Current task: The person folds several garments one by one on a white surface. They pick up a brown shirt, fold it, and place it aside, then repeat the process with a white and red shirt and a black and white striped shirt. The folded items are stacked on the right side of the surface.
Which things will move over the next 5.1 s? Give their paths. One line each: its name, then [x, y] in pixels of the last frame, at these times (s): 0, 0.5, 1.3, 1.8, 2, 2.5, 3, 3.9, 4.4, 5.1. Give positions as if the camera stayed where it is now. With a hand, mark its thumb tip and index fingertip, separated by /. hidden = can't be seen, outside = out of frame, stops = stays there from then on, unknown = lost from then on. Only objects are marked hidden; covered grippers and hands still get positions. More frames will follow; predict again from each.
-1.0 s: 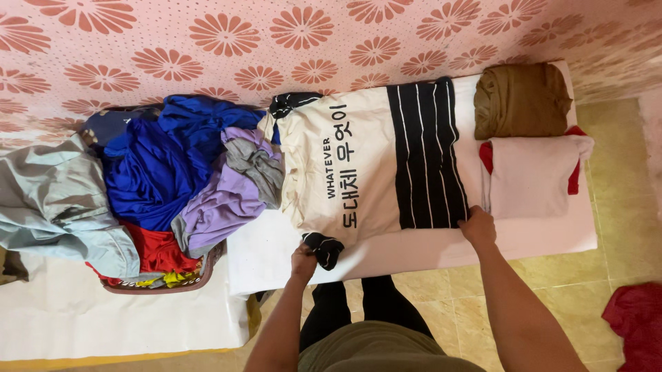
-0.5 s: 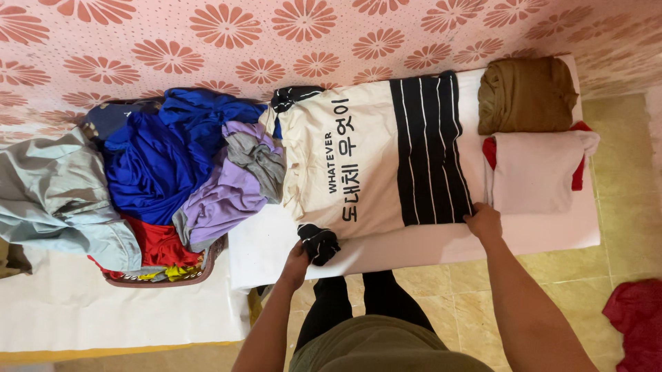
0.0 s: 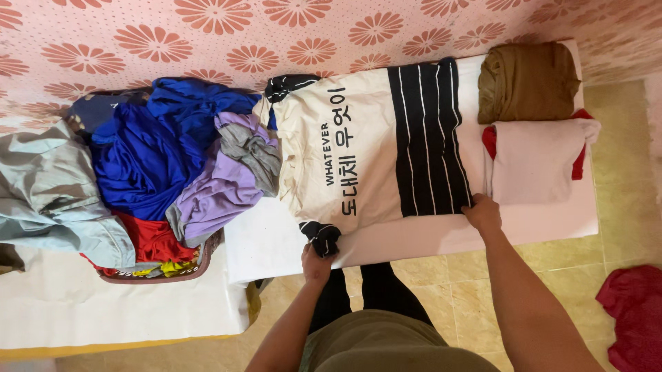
cream shirt with black striped panels and lettering: [366, 148] [365, 149] [370, 145] [368, 126] [369, 122] [371, 125] [371, 125] [372, 131] [372, 133] [372, 149]
left hand: [336, 253]/[322, 242] [330, 254]/[330, 250] [288, 233]/[283, 216] [257, 138]/[266, 137] [283, 157]/[280, 156] [294, 181]/[286, 185] [290, 193]/[286, 192] [279, 206]/[284, 199] [291, 212]/[286, 202] [288, 228]/[284, 221]
right hand: [462, 209]/[471, 203] [463, 209]/[472, 202] [475, 188]/[482, 183] [483, 135]/[477, 135] [471, 151]/[476, 148] [459, 155]/[463, 155] [457, 158]/[458, 153] [468, 167]/[467, 164] [467, 173]/[469, 167] [463, 182]/[474, 174]

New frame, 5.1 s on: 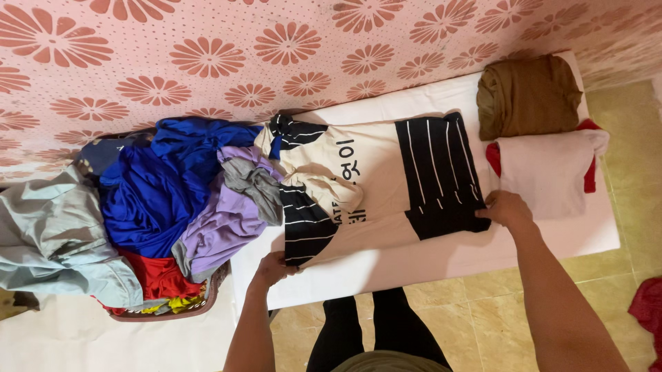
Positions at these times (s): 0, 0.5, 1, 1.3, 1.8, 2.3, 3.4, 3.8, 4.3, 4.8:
cream shirt with black striped panels and lettering: [379, 184] [372, 183] [374, 186] [374, 187] [373, 182] [383, 177] [384, 171] [383, 173] [388, 191] [381, 211]
left hand: [296, 271]/[293, 263] [289, 253]/[284, 255] [287, 254]/[282, 249] [290, 254]/[290, 250] [293, 253]/[294, 246] [309, 226]/[306, 225] [284, 128]/[279, 127] [289, 133]/[286, 132] [279, 194]/[279, 195] [288, 243]/[286, 242]
right hand: [476, 214]/[487, 205] [362, 184]/[370, 196] [374, 154]/[373, 146] [428, 174]/[429, 170] [455, 196]/[455, 190] [470, 188]/[469, 187] [475, 94]/[482, 100] [469, 98]/[469, 97] [493, 145]/[494, 140] [482, 199]/[485, 195]

